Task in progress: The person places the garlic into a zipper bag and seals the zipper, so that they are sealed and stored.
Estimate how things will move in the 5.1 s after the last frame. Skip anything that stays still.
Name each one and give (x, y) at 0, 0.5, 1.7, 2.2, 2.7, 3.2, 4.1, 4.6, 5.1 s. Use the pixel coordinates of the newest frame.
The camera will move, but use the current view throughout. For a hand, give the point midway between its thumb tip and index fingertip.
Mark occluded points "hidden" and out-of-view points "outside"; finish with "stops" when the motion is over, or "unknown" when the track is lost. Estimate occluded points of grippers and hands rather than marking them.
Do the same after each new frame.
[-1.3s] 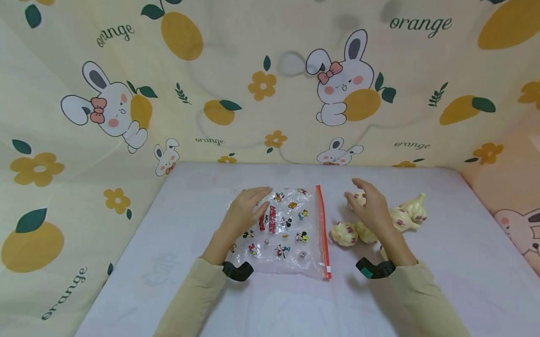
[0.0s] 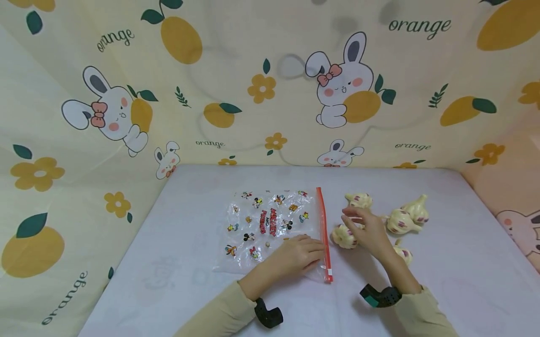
clear cartoon-printed zipper bag with red zip: (278, 232) (278, 233) (273, 228) (270, 224) (267, 223) stops
left hand: (328, 256) (337, 259) (328, 252) (323, 247) (318, 244) (318, 247) (316, 233) (313, 227) (303, 226)
right hand: (347, 214) (346, 215) (345, 219) (337, 223) (329, 227) (322, 229) (320, 231) stops

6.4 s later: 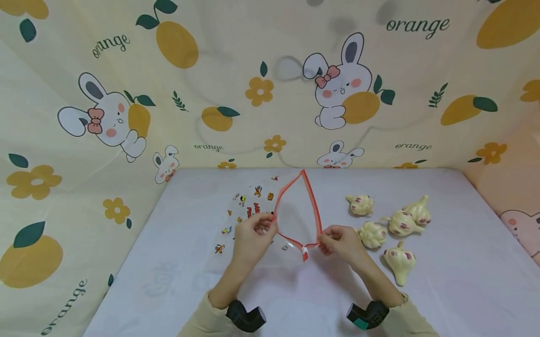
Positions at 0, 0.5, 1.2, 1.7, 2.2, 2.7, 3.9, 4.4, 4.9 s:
garlic bulb: hidden hidden (345, 239) (345, 239) (345, 239) (346, 239) (341, 224) (336, 217) (333, 212)
right hand: (323, 239) (324, 236) (337, 235) (347, 234) (349, 235) (350, 239) (348, 225) (344, 218) (339, 213)

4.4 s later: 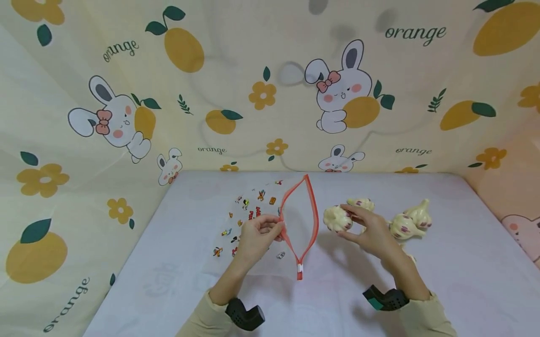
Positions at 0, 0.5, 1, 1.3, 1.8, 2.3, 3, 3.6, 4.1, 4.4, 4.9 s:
garlic bulb: (337, 219) (333, 213) (319, 215) (316, 215) (308, 223) (303, 228) (280, 227) (280, 227) (280, 227) hidden hidden
right hand: (344, 220) (339, 215) (328, 217) (325, 219) (317, 225) (315, 227) (323, 227) (347, 228) (366, 231) (378, 234) (395, 238)

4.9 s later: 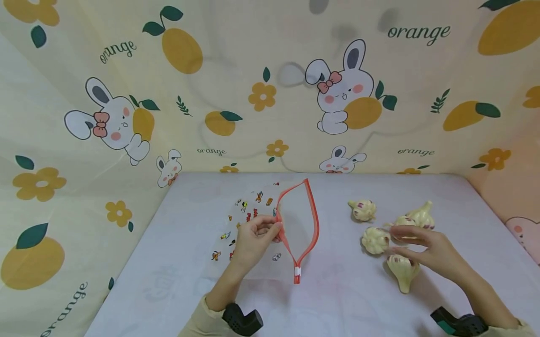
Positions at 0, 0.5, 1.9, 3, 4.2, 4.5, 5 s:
garlic bulb with long stem: (402, 268) (402, 268) (401, 265) (378, 240) (351, 229) (342, 227) (330, 226)
right hand: (397, 242) (406, 250) (406, 259) (385, 235) (359, 225) (352, 222) (338, 222)

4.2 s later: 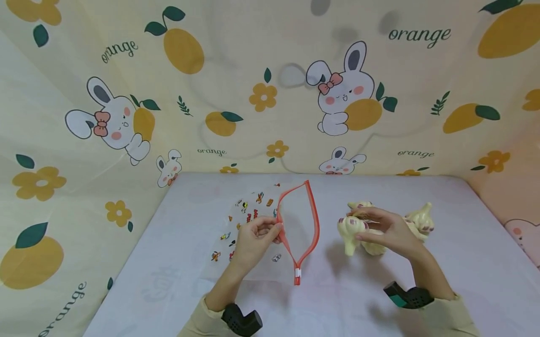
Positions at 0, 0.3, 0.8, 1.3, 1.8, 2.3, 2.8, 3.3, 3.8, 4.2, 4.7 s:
garlic bulb with long stem: (351, 230) (343, 228) (330, 227) (319, 228) (312, 228) (292, 224) hidden hidden hidden hidden hidden
right hand: (359, 226) (352, 223) (338, 223) (327, 225) (318, 223) (318, 224) (326, 227) (344, 230) (361, 228) (371, 228) (375, 229)

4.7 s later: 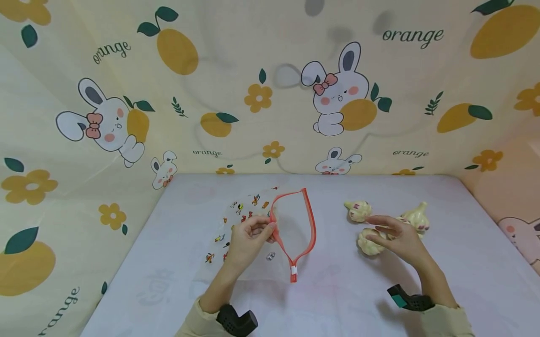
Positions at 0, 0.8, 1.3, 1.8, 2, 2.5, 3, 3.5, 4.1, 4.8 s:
garlic bulb: (370, 242) (370, 241) (371, 242) (370, 241) (369, 241) (360, 237) (354, 230) (348, 227) (342, 225) (334, 225)
right hand: (371, 228) (373, 236) (374, 240) (374, 239) (374, 238) (366, 234) (359, 227) (353, 224) (347, 222) (338, 223)

